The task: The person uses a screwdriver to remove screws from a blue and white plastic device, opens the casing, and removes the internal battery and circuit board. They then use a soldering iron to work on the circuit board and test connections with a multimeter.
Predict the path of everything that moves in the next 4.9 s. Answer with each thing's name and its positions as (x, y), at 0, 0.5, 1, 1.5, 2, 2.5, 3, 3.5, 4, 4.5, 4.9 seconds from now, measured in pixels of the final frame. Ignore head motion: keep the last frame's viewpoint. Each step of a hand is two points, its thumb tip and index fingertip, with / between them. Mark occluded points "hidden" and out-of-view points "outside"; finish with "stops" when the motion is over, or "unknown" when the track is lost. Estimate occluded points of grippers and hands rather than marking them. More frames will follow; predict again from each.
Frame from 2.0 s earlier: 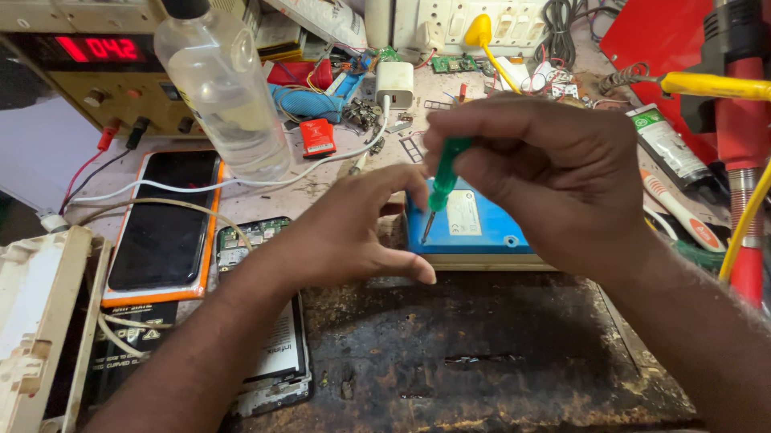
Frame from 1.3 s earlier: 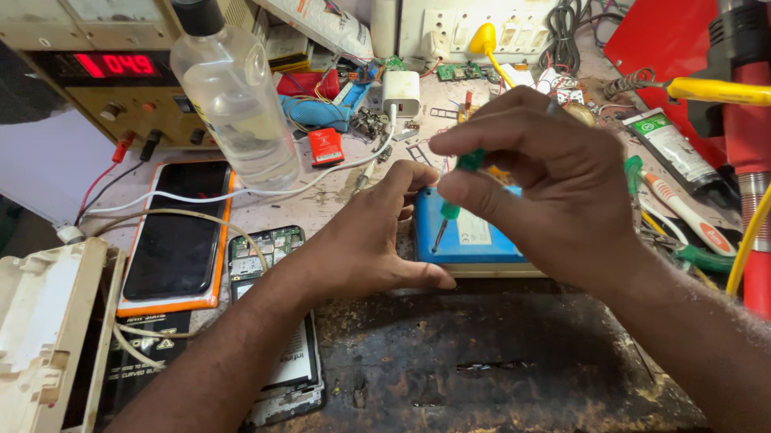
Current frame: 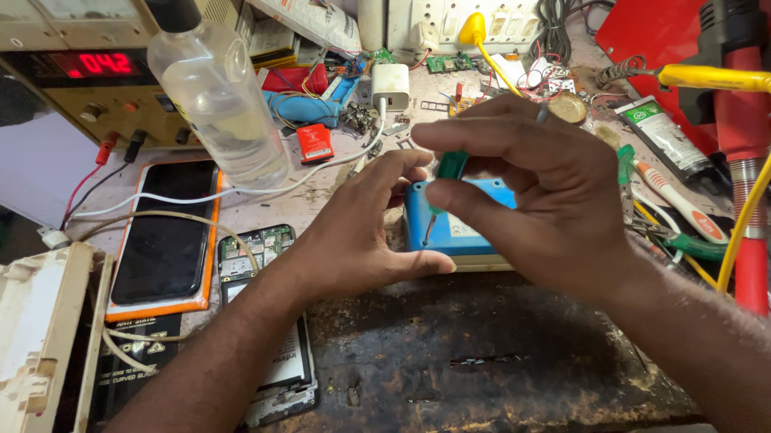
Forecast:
green-handled screwdriver: (442, 192) (446, 181) (464, 184) (467, 182) (556, 179) (583, 211) (580, 213) (611, 165) (636, 175) (611, 180) (610, 177)
blue plastic cover: (488, 225) (484, 226) (472, 218) (470, 214) stops
white plastic device casing: (485, 263) (488, 262) (504, 262) (503, 256) (472, 253) (481, 261) (468, 259) (469, 261) (500, 266) (502, 265) hidden
left hand: (449, 269)/(426, 154) (438, 285)/(419, 144) (438, 284)/(413, 150) (442, 277)/(417, 165) (425, 282)/(404, 152) (548, 273)/(521, 177) (544, 261)/(522, 170) (544, 264)/(524, 167) (549, 269)/(528, 167) (549, 269)/(530, 164) (542, 257)/(533, 128)
right hand: (437, 195)/(428, 123) (458, 175)/(447, 105) (440, 288)/(427, 160) (444, 278)/(437, 170) (547, 271)/(528, 170) (543, 279)/(544, 149) (538, 275)/(549, 147) (593, 192)/(587, 120) (635, 172)/(679, 109) (637, 177)/(641, 126) (611, 176)/(629, 99)

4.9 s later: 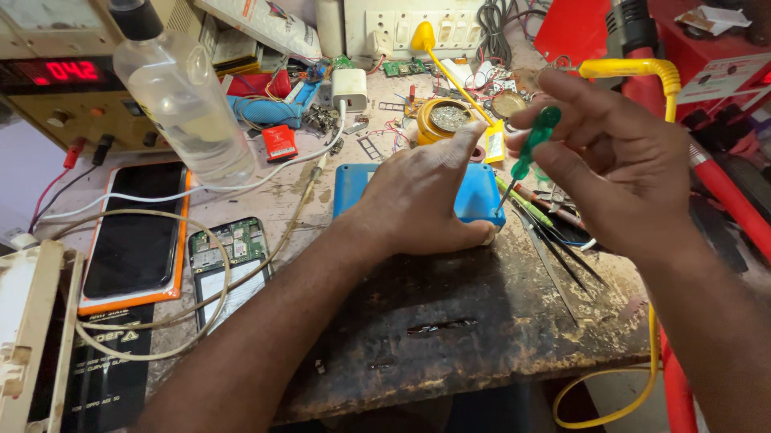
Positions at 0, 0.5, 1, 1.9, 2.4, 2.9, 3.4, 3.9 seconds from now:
green-handled screwdriver: (528, 154) (525, 102) (515, 115) (438, 96) (435, 101) (433, 102) (430, 100) (453, 139)
left hand: (485, 231)/(471, 119) (484, 231)/(462, 110) (486, 231)/(465, 119) (410, 238)/(393, 163) (414, 234)/(399, 165) (420, 230)/(401, 161) stops
right hand: (529, 153)/(536, 88) (518, 100)/(542, 34) (508, 108)/(518, 57) (438, 100)/(449, 31) (428, 102)/(439, 44) (441, 85)/(431, 44) (431, 96)/(433, 30) (460, 139)/(462, 79)

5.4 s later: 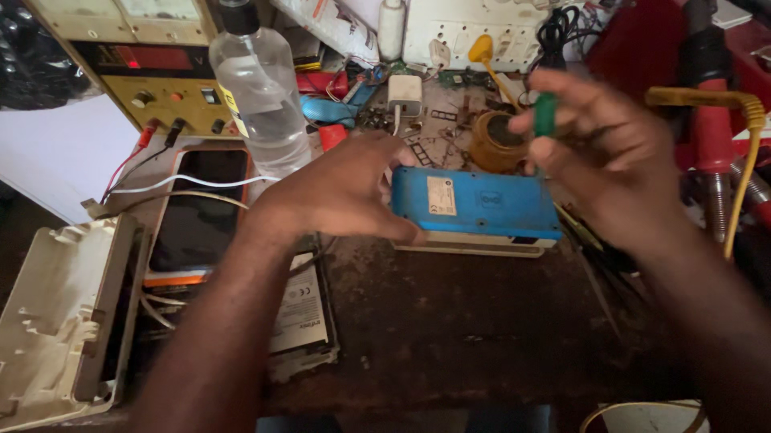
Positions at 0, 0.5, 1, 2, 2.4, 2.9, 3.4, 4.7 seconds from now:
green-handled screwdriver: (545, 126) (549, 163) (564, 177) (583, 128) (568, 144) (543, 155) (552, 195) (583, 157)
blue plastic cover: (475, 202) (478, 190) (480, 190) (364, 149) (350, 170) stops
white plastic device casing: (475, 242) (471, 240) (468, 237) (467, 214) (467, 214) (467, 214) (468, 219) (474, 221)
left hand: (420, 242)/(411, 178) (438, 221)/(431, 124) (431, 223)/(432, 140) (346, 195)/(293, 127) (340, 222)/(286, 163) (428, 172)/(402, 169) (469, 262)/(459, 180) (469, 231)/(461, 178)
right hand: (532, 145)/(531, 83) (517, 175)/(512, 145) (540, 254)/(533, 163) (565, 146)/(556, 108) (559, 161)/(540, 130) (538, 172)/(524, 136) (523, 203)/(528, 177) (577, 179)/(571, 141)

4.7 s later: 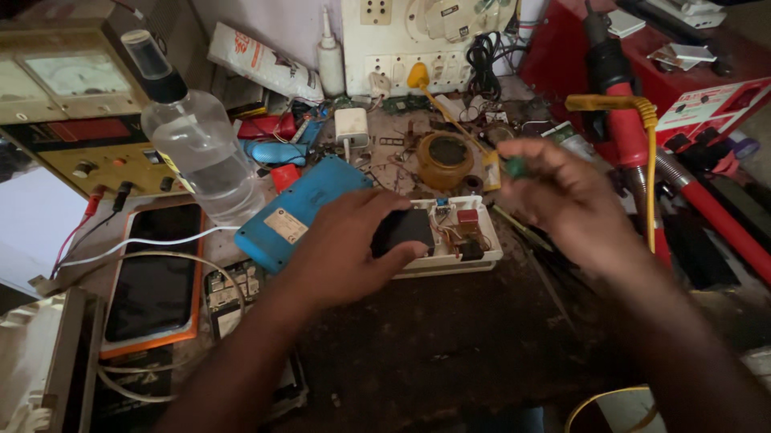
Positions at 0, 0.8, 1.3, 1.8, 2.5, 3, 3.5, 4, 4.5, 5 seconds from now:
green-handled screwdriver: (516, 167) (504, 244) (491, 256) (484, 256) (502, 243) (504, 238) (521, 234) (516, 219) (461, 179) (468, 172)
green circuit board with wires: (467, 233) (467, 229) (466, 228) (467, 229) (469, 231) (470, 229) (489, 216) (478, 217) (478, 228) (475, 223)
small blue switch: (441, 202) (441, 202) (441, 202) (441, 202) (441, 202) (441, 202) (441, 202) (441, 202) (441, 198) (447, 183)
left hand: (420, 251)/(407, 201) (433, 278)/(402, 190) (439, 268)/(404, 192) (443, 269)/(403, 190) (437, 273)/(404, 194) (439, 273)/(406, 192) (443, 272)/(403, 190) (443, 271)/(405, 186) (427, 251)/(404, 198) (429, 257)/(407, 204)
right hand: (513, 187)/(503, 153) (472, 268)/(467, 239) (473, 258)/(473, 231) (463, 268)/(467, 232) (468, 259)/(467, 237) (469, 258)/(467, 236) (485, 244)/(489, 217) (483, 237)/(486, 226) (447, 213)/(448, 191) (452, 201)/(452, 173)

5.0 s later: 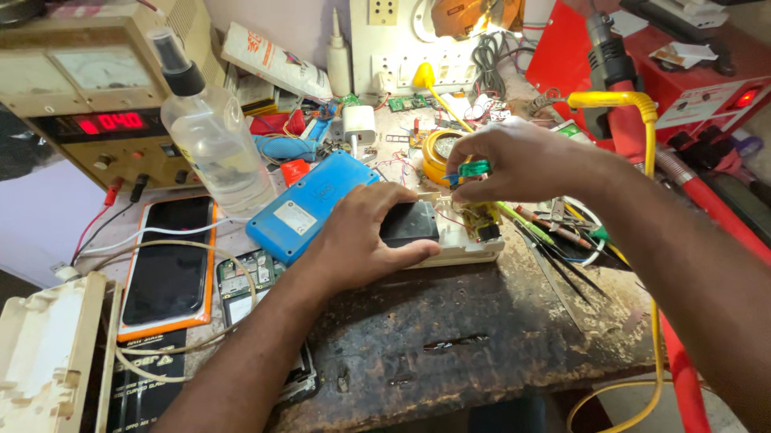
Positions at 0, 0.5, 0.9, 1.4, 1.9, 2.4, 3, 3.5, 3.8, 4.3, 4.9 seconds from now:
green-handled screwdriver: (473, 170) (496, 177) (490, 179) (460, 194) (397, 215) (381, 209) (442, 151) (613, 151) (608, 180) (634, 221) (641, 269)
white plastic device casing: (429, 232) (429, 234) (429, 232) (428, 237) (429, 238) (429, 237) (425, 233) (429, 229) (418, 231) (402, 239) (391, 244)
black rectangular battery: (407, 223) (403, 224) (404, 223) (402, 221) (389, 231) (398, 227) (422, 196) (574, 119) (583, 162) (578, 235) (582, 271)
green circuit board with wires: (479, 220) (482, 221) (483, 225) (483, 226) (482, 228) (482, 228) (482, 222) (527, 220) (525, 242) (498, 253) (497, 275)
small blue switch: (453, 180) (469, 175) (461, 174) hidden hidden hidden hidden hidden hidden (501, 237) (501, 237)
left hand: (434, 252)/(413, 200) (410, 247)/(390, 207) (407, 249)/(370, 211) (407, 250)/(381, 201) (396, 276)/(370, 170) (394, 275)/(359, 159) (396, 270)/(377, 182) (400, 267)/(387, 187) (389, 264)/(379, 184) (367, 274)/(371, 196) (348, 279)/(368, 197)
right hand: (457, 198)/(457, 171) (467, 197)/(467, 168) (460, 197)/(457, 177) (427, 226)/(419, 187) (406, 250)/(354, 221) (407, 251)/(371, 202) (438, 208)/(395, 156) (620, 100)/(556, 86) (624, 155)/(582, 116) (601, 252)/(594, 218) (609, 308)/(593, 277)

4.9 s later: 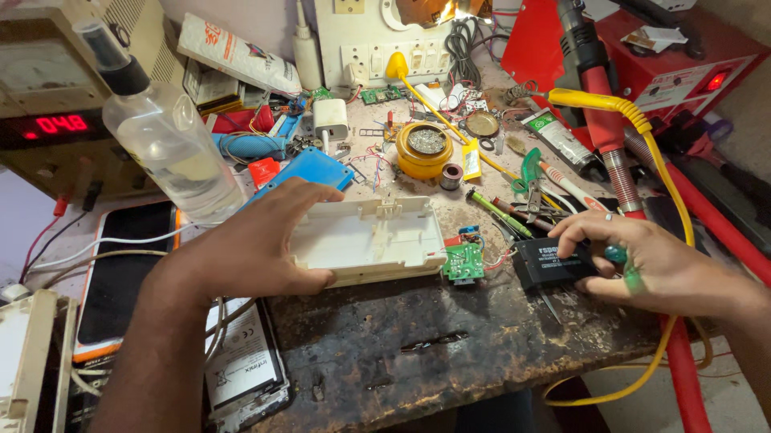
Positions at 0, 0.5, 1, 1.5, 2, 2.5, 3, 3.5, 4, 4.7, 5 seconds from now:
green-handled screwdriver: (617, 255) (577, 184) (461, 203) (459, 228) (459, 228) (459, 228) hidden hidden hidden hidden hidden
white plastic device casing: (367, 241) (363, 244) (384, 257) (387, 256) (378, 259) (375, 263) (363, 264) stops
black rectangular battery: (555, 262) (542, 274) (542, 274) (542, 274) (542, 274) (542, 274) (542, 274) (542, 274) (542, 274) (542, 274) hidden
green circuit board with wires: (464, 262) (464, 262) (464, 262) (483, 277) (476, 269) (486, 267) (493, 262) (475, 254) (477, 253) stops
small blue switch: (469, 230) (469, 230) (469, 230) (465, 235) (461, 241) (484, 235) (502, 231) (483, 197) (481, 196) (481, 194) (465, 205)
left hand: (322, 280)/(340, 194) (312, 280)/(337, 195) (350, 299)/(355, 213) (353, 311)/(357, 215) (346, 309)/(351, 216) (376, 310)/(364, 194) (489, 238)/(477, 224) (473, 223)/(480, 193) (469, 217)/(472, 200) (473, 223)/(467, 202) (458, 215)/(453, 193)
right hand: (587, 294)/(572, 264) (564, 207)/(544, 181) (461, 214)/(458, 192) (482, 296)/(472, 256) (486, 292)/(486, 241) (499, 282)/(513, 249) (499, 273)/(514, 260) (493, 262)/(495, 232) (491, 199)/(483, 183) (488, 197)/(485, 187) (481, 218)/(483, 183)

